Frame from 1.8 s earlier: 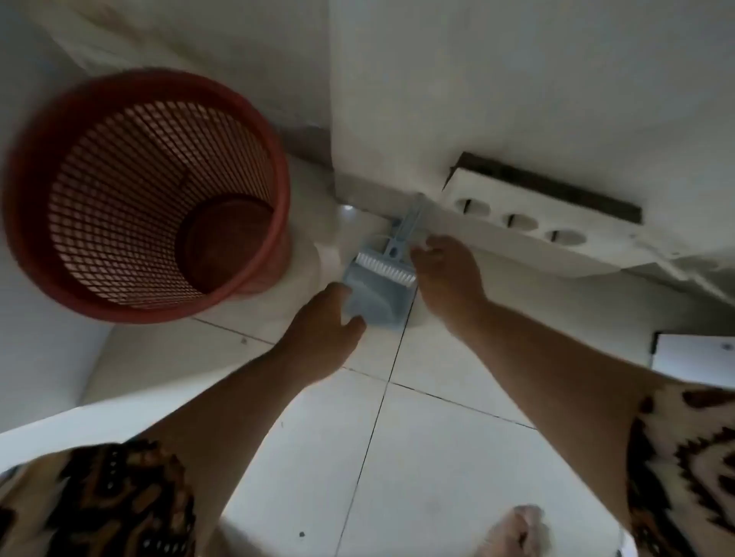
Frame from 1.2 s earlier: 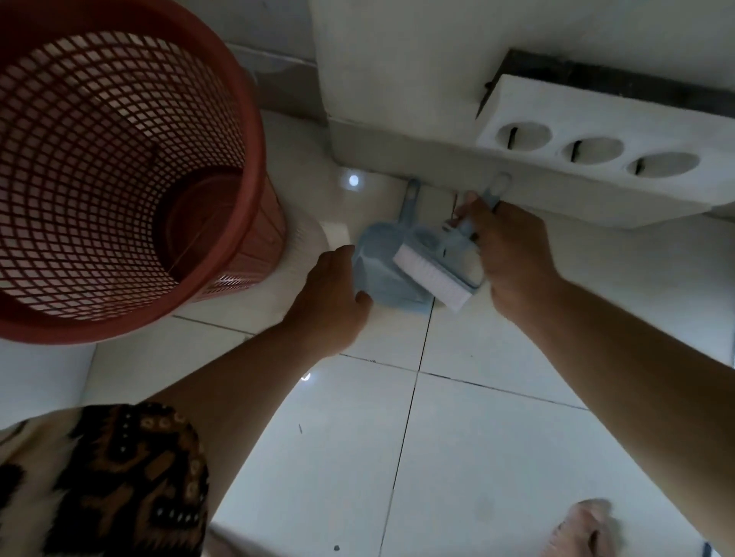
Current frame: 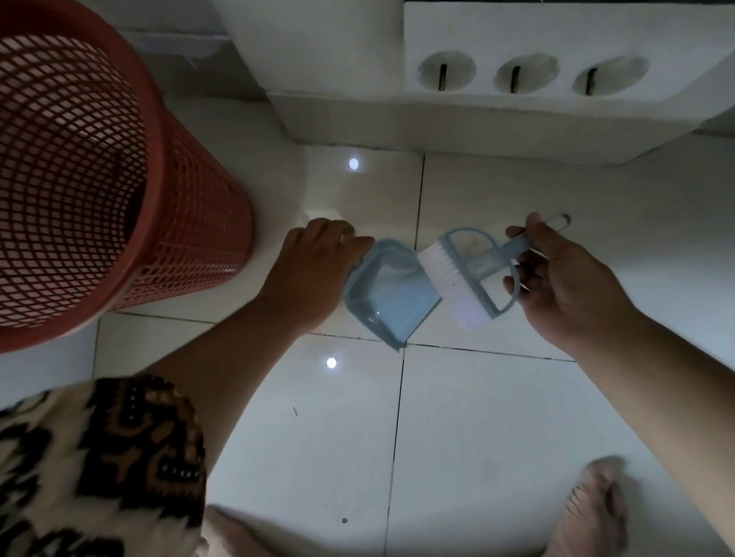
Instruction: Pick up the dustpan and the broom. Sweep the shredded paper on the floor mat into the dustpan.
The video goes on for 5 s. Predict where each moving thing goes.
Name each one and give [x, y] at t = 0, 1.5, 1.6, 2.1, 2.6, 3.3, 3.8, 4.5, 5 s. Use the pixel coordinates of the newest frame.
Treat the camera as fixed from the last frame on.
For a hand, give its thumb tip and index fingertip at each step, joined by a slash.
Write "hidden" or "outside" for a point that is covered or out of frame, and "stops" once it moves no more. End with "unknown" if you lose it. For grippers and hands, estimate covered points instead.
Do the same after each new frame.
small blue dustpan: [388, 291] hidden hidden hidden hidden hidden hidden outside outside
small blue hand broom with white bristles: [480, 270] hidden hidden hidden hidden hidden hidden outside outside

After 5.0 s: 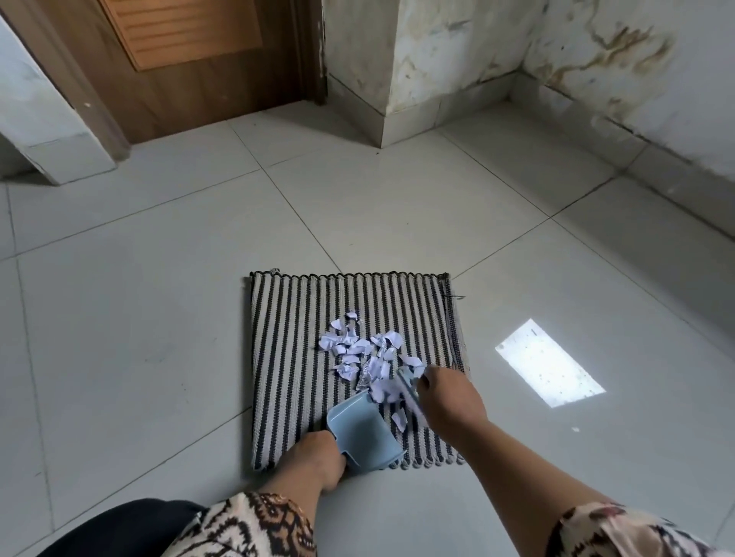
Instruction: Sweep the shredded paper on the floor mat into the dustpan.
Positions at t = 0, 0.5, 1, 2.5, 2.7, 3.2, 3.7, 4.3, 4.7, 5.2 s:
small blue dustpan: [363, 433] [367, 429] [367, 429] [373, 423] [373, 422] [374, 420] [372, 418] [355, 391] [324, 385] [330, 391]
small blue hand broom with white bristles: [411, 393] [391, 393] [390, 397] [392, 382] [400, 382] [395, 388] [388, 385] [371, 362] [398, 326] [364, 362]
pile of shredded white paper: [367, 357] [367, 357] [369, 358] [366, 361] [367, 365] [368, 367] [367, 366] [355, 359] [343, 359] [339, 371]
left hand: [337, 454]/[331, 454] [341, 453]/[332, 456] [339, 453]/[333, 460] [346, 442]/[335, 443] [343, 447]/[336, 453] [347, 439]/[336, 439] [340, 442]/[334, 449] [340, 422]/[335, 437] [303, 422]/[302, 433] [298, 423]/[300, 432]
right hand: [424, 380]/[432, 400] [407, 384]/[415, 401] [404, 383]/[410, 401] [409, 377]/[415, 397] [416, 368]/[422, 388] [412, 386]/[416, 404] [410, 394]/[411, 408] [390, 339]/[390, 352] [413, 308]/[413, 327] [373, 340]/[378, 363]

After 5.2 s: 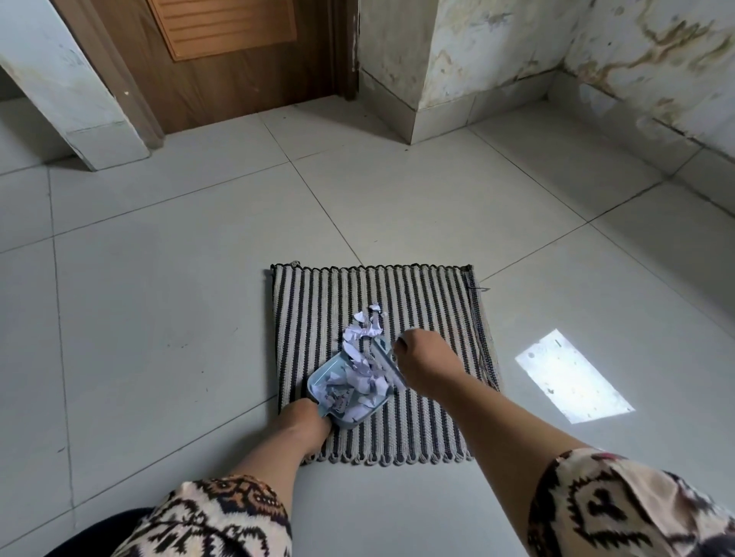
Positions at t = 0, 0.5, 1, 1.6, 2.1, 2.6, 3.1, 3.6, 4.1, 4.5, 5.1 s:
small blue dustpan: [349, 389] [353, 393] [351, 398] [351, 397] [350, 402] [353, 397] [355, 400] [343, 407] [346, 411] [347, 409] [345, 384]
small blue hand broom with white bristles: [387, 362] [381, 356] [400, 348] [433, 322] [393, 338] [363, 358] [375, 339] [384, 291] [359, 344] [348, 362] [370, 324]
pile of shredded white paper: [358, 370] [360, 374] [357, 380] [357, 379] [354, 382] [353, 379] [356, 380] [349, 379] [352, 391] [354, 398] [351, 380]
left hand: [315, 420]/[316, 429] [316, 424]/[316, 435] [316, 428]/[318, 441] [329, 428]/[329, 440] [322, 436]/[317, 440] [320, 436]/[323, 426] [336, 441]/[333, 455] [323, 442]/[335, 451] [327, 453]/[332, 451] [335, 459]/[345, 466] [351, 428]/[358, 442]
right hand: [397, 339]/[401, 363] [392, 352]/[394, 375] [417, 343]/[414, 365] [451, 308]/[451, 323] [405, 335]/[408, 359] [375, 356]/[380, 379] [384, 314]/[391, 333] [392, 284]/[402, 303] [362, 333]/[373, 348] [359, 357]/[365, 367] [391, 313]/[384, 327]

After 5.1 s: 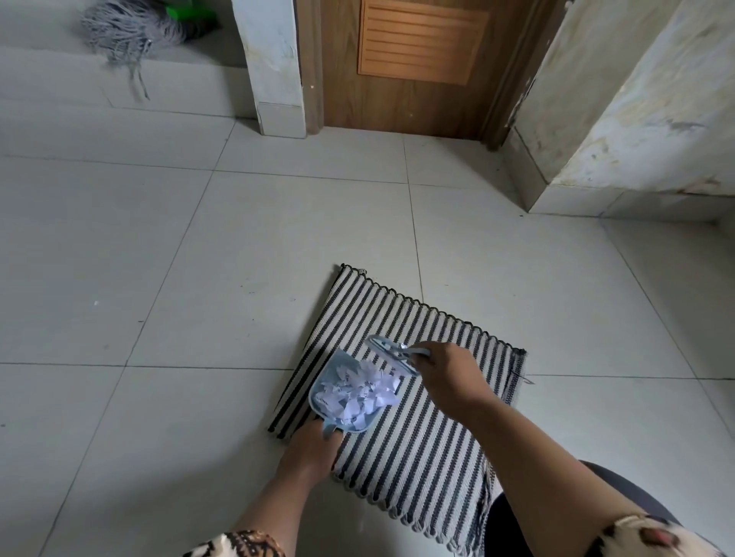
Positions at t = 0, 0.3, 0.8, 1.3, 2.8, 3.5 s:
small blue dustpan: [349, 393] [349, 394] [356, 394] [362, 390] [357, 407] [361, 394]
small blue hand broom with white bristles: [394, 354] [385, 369] [390, 371] [429, 346] [374, 383] [402, 340]
pile of shredded white paper: [356, 393] [352, 395] [356, 398] [361, 391] [353, 413] [359, 398]
left hand: [335, 433]/[332, 448] [338, 432]/[336, 447] [344, 431]/[345, 444] [350, 430]/[347, 440] [339, 446]/[341, 459] [343, 430]/[335, 443]
right hand: [417, 354]/[405, 363] [401, 360]/[402, 383] [404, 351]/[405, 372] [457, 316]/[455, 337] [385, 365]/[386, 382] [418, 339]/[414, 359]

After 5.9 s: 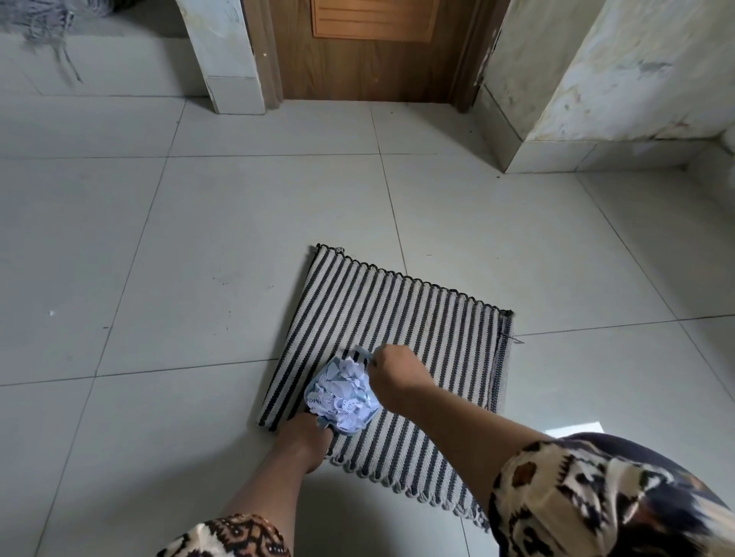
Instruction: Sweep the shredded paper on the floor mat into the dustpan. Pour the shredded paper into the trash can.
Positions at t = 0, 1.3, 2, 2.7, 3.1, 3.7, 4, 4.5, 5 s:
small blue dustpan: [342, 397] [379, 243] hidden hidden hidden hidden hidden hidden hidden
small blue hand broom with white bristles: [363, 356] [415, 208] hidden hidden hidden hidden hidden hidden hidden
pile of shredded white paper: [342, 395] [365, 302] hidden hidden hidden hidden hidden hidden hidden
left hand: [320, 429]/[319, 437] [364, 286]/[368, 319] unknown
right hand: [376, 364]/[376, 386] [408, 277]/[416, 243] unknown

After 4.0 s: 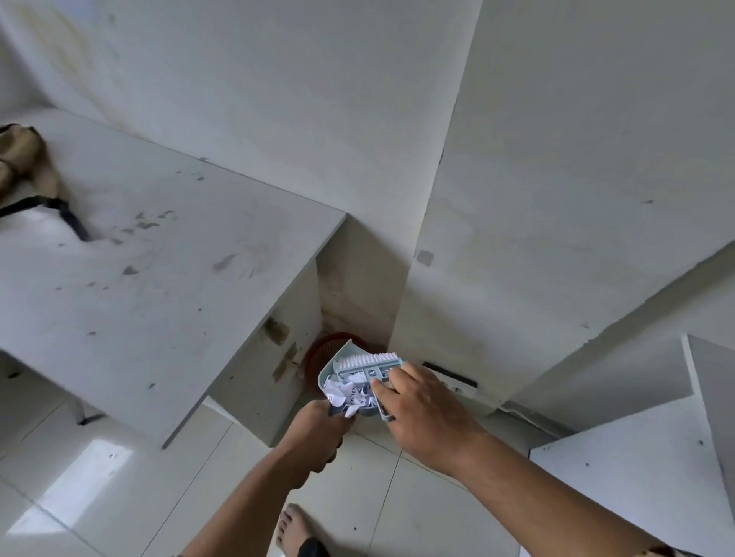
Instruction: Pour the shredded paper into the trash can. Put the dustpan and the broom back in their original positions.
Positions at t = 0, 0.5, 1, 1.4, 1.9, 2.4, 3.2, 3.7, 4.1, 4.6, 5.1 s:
small blue dustpan: [353, 378] [343, 353] [338, 371] [335, 370] [338, 365] [331, 369] [330, 376] [379, 396] [412, 416] [411, 423] [406, 420]
small blue hand broom with white bristles: [367, 370] [350, 347] [348, 358] [353, 355] [349, 356] [344, 352] [354, 350] [395, 393] [428, 415] [424, 420] [413, 415]
left hand: [355, 410]/[345, 425] [348, 370]/[342, 376] [336, 381]/[331, 387] [332, 377]/[326, 386] [332, 382]/[330, 388] [326, 382]/[324, 388] [330, 389]/[324, 392] [369, 401]/[365, 410] [400, 413]/[399, 423] [403, 411]/[389, 415] [399, 423]/[392, 428]
right hand: [389, 418]/[382, 391] [370, 365]/[356, 349] [359, 364]/[350, 354] [362, 357]/[355, 354] [359, 352]/[354, 358] [355, 344]/[352, 352] [364, 353]/[359, 353] [408, 387]/[408, 400] [436, 417]/[439, 421] [428, 418]/[431, 417] [415, 417]/[415, 414]

